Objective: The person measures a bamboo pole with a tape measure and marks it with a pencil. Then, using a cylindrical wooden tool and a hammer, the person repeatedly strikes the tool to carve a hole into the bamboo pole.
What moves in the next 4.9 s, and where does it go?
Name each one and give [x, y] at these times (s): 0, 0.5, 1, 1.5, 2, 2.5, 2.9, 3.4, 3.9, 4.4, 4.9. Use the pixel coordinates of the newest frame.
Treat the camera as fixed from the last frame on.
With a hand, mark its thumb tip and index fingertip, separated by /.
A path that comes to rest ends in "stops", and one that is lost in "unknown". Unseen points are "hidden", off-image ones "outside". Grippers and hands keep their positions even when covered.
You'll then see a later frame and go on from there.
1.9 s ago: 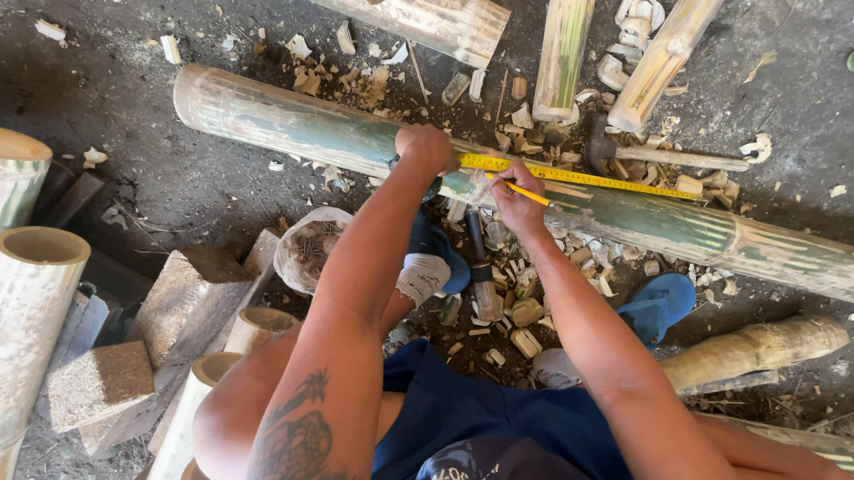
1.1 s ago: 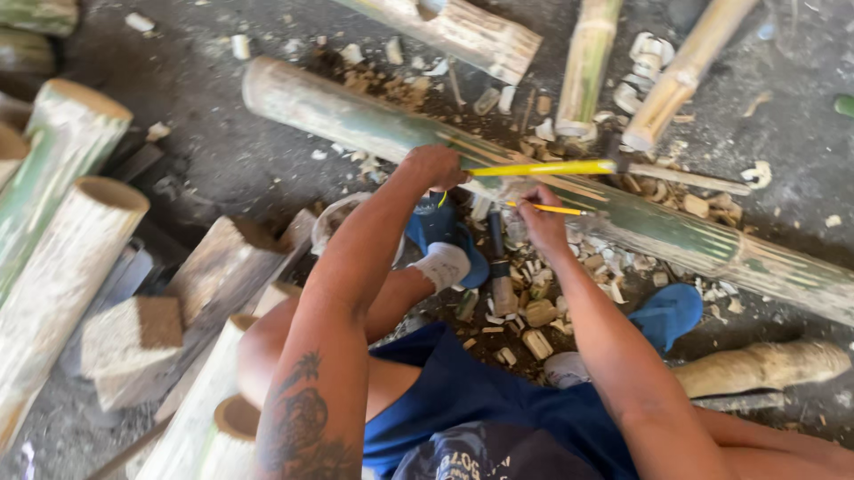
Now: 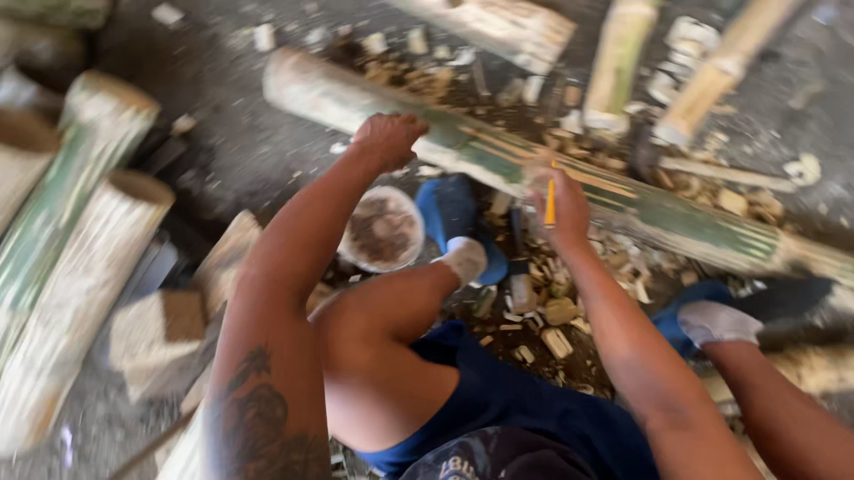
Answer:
yellow pencil: [550, 200] [603, 214] [707, 239] [692, 238] [680, 236] [690, 242] [703, 231] [682, 232] [617, 257] [617, 243] [613, 245]
long green bamboo pole: [587, 191] [704, 240] [780, 261] [758, 262] [749, 256] [746, 265] stops
short bamboo tube with orange patch: [619, 60] [619, 60] [619, 60] [619, 60] [619, 60] [619, 60] [685, 33] [647, 122] [685, 121] [743, 164] [831, 198]
left hand: [412, 160]/[421, 135] [509, 211]/[549, 151] [593, 247]/[634, 185] [592, 249]/[633, 188] [593, 249]/[633, 187] [633, 154]/[611, 115] [644, 144]/[616, 125] [611, 136]/[619, 147] [779, 141]/[731, 49] [748, 247]/[759, 129] [765, 256]/[787, 134]
right hand: [533, 194]/[547, 171] [579, 242]/[613, 186] [687, 224]/[682, 207] [653, 223]/[659, 227] [646, 224]/[652, 229] [664, 222]/[664, 226] [697, 193]/[670, 187] [643, 221]/[642, 209] [598, 250]/[640, 216] [624, 220]/[640, 199] [629, 224]/[641, 199]

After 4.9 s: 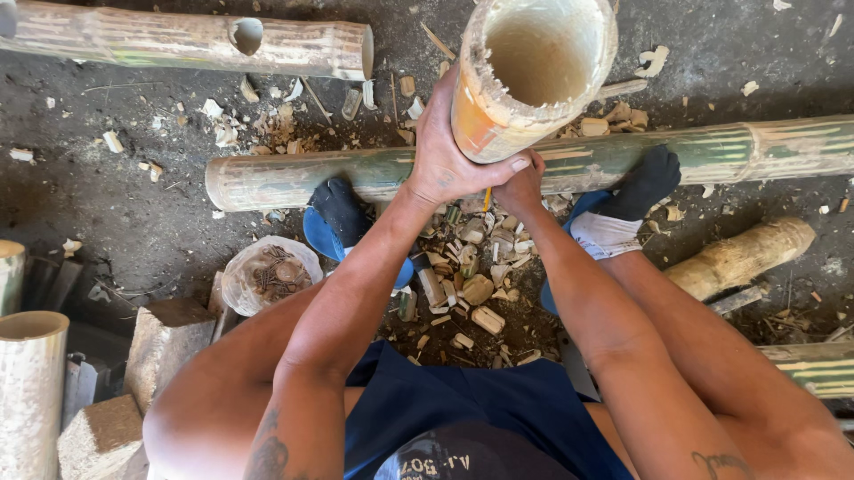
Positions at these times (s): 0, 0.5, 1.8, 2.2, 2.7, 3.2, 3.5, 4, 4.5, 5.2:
yellow pencil: [487, 200] [488, 201] [486, 202] [486, 203] [510, 211] [450, 224] [496, 210] [458, 160] [419, 109] [473, 124]
short bamboo tube with orange patch: [518, 93] [521, 92] [514, 108] [517, 102] [505, 96] [501, 124] [499, 127] [498, 106] [481, 63] [480, 1]
left hand: [523, 160]/[470, 58] [526, 158]/[471, 59] [521, 164]/[463, 70] [526, 158]/[465, 63] [523, 153]/[463, 62] [517, 178]/[464, 86] [513, 179]/[468, 88] [517, 168]/[470, 73] [514, 156]/[463, 56] [508, 102]/[444, 16]
right hand: [490, 176]/[488, 150] [491, 177]/[488, 152] [486, 173]/[488, 146] [488, 174]/[491, 148] [499, 196]/[500, 188] [447, 218]/[451, 204] [484, 202]/[485, 208] [494, 166]/[494, 151] [443, 106]/[441, 90] [457, 117]/[455, 91]

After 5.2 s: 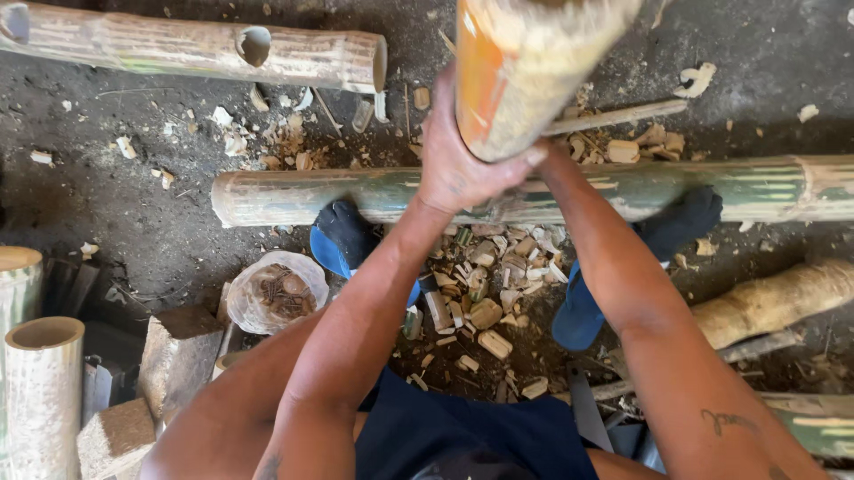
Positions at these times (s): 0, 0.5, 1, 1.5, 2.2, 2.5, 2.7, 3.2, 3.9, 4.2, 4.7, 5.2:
yellow pencil: [497, 157] [537, 171] [491, 274] stops
short bamboo tube with orange patch: [514, 73] [512, 90] [456, 71] [404, 64] stops
claw hammer with wooden handle: [594, 120] [594, 120] [594, 120] [572, 127] [600, 193] [535, 254] [530, 251] [518, 252] [517, 263] [451, 167] [111, 240] [110, 188]
chisel with cylindrical wooden handle: [435, 301] [435, 301] [435, 301] [435, 301] [511, 207] [413, 145] [402, 145] [403, 147] [432, 138] [428, 155] [413, 159] [416, 163]
left hand: [536, 153]/[470, 57] [535, 121]/[479, 42] [482, 131]/[440, 112] [466, 238]/[486, 235] [496, 237]/[506, 200] [431, 143]/[400, 122] [420, 135]/[407, 121] [417, 132]/[405, 122] [456, 140]/[449, 120] [455, 154]/[445, 139] [440, 154]/[434, 144] [438, 156]/[434, 149]
right hand: [478, 143]/[477, 114] [522, 171]/[519, 169] [493, 266]/[500, 252] [544, 154]/[538, 140] [564, 158]/[574, 139] [535, 208]/[537, 196] [534, 219]/[549, 203] [524, 226]/[535, 218] [524, 225]/[528, 225] [508, 176]/[523, 135] [299, 210]/[318, 186] [292, 187]/[310, 138]

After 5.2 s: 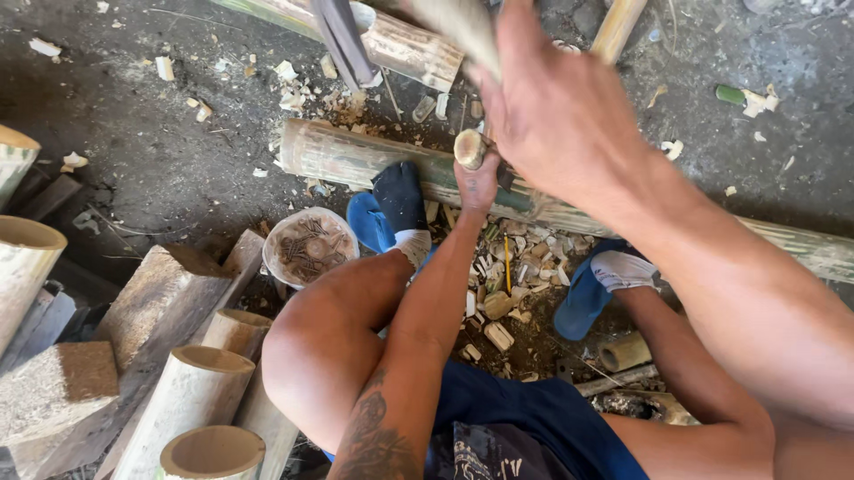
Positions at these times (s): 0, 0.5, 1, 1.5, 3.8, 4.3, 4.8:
claw hammer with wooden handle: [460, 27] [456, 28] [498, 138] [489, 156] [800, 297] [831, 281] [797, 241]
chisel with cylindrical wooden handle: [471, 152] [469, 153] [470, 153] [455, 161] [637, 182] [629, 185] [624, 187]
left hand: [496, 149]/[493, 143] [492, 147]/[490, 142] [495, 151]/[487, 139] [483, 149]/[478, 140] [613, 205]/[628, 169] [599, 211]/[618, 173] [594, 213]/[612, 176]
right hand: [501, 98]/[524, 67] [495, 90]/[516, 66] [527, 167]/[535, 140] [527, 179]/[520, 145] [841, 243]/[835, 222] outside/[839, 250] [746, 245]/[739, 233]

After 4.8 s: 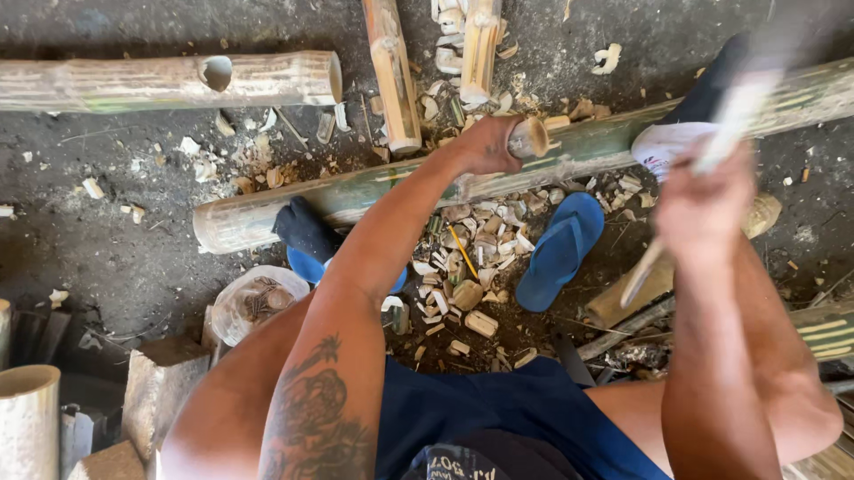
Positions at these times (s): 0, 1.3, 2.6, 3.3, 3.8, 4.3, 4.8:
claw hammer with wooden handle: [721, 140] [532, 211] [463, 75] [371, 149] [321, 118] [294, 47] [496, 174]
chisel with cylindrical wooden handle: [526, 139] [367, 125] [373, 133] [375, 148] [378, 134] [377, 139] [373, 140]
left hand: [517, 171]/[525, 124] [381, 106]/[367, 96] [399, 124]/[387, 114] [399, 134]/[387, 122] [403, 130]/[399, 124] [399, 131]/[392, 124] [393, 128]/[384, 112]
right hand: [666, 163]/[656, 150] [520, 224]/[521, 220] [465, 123]/[463, 91] [391, 147]/[386, 120] [365, 141]/[356, 106] [318, 104]/[310, 67] [495, 196]/[498, 181]

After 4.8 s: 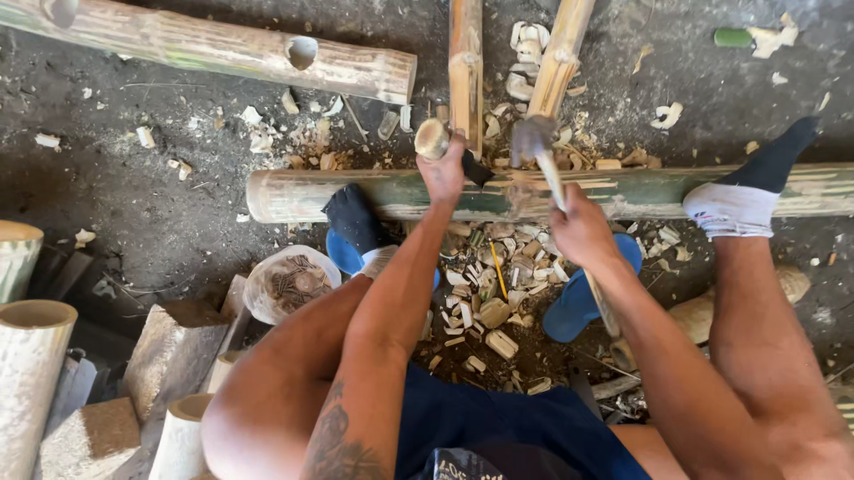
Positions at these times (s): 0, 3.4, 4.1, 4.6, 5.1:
claw hammer with wooden handle: [556, 193] [789, 187] [610, 210] [589, 222] [585, 229]
chisel with cylindrical wooden handle: [439, 144] [584, 157] [571, 157] [428, 115] [412, 167]
left hand: [460, 136]/[454, 120] [577, 184]/[581, 145] [563, 185]/[566, 152] [436, 107]/[413, 86] [430, 151]/[415, 146]
right hand: [553, 214]/[556, 200] [787, 193]/[758, 191] [609, 225]/[613, 216] [579, 234]/[582, 230] [575, 237]/[576, 233]

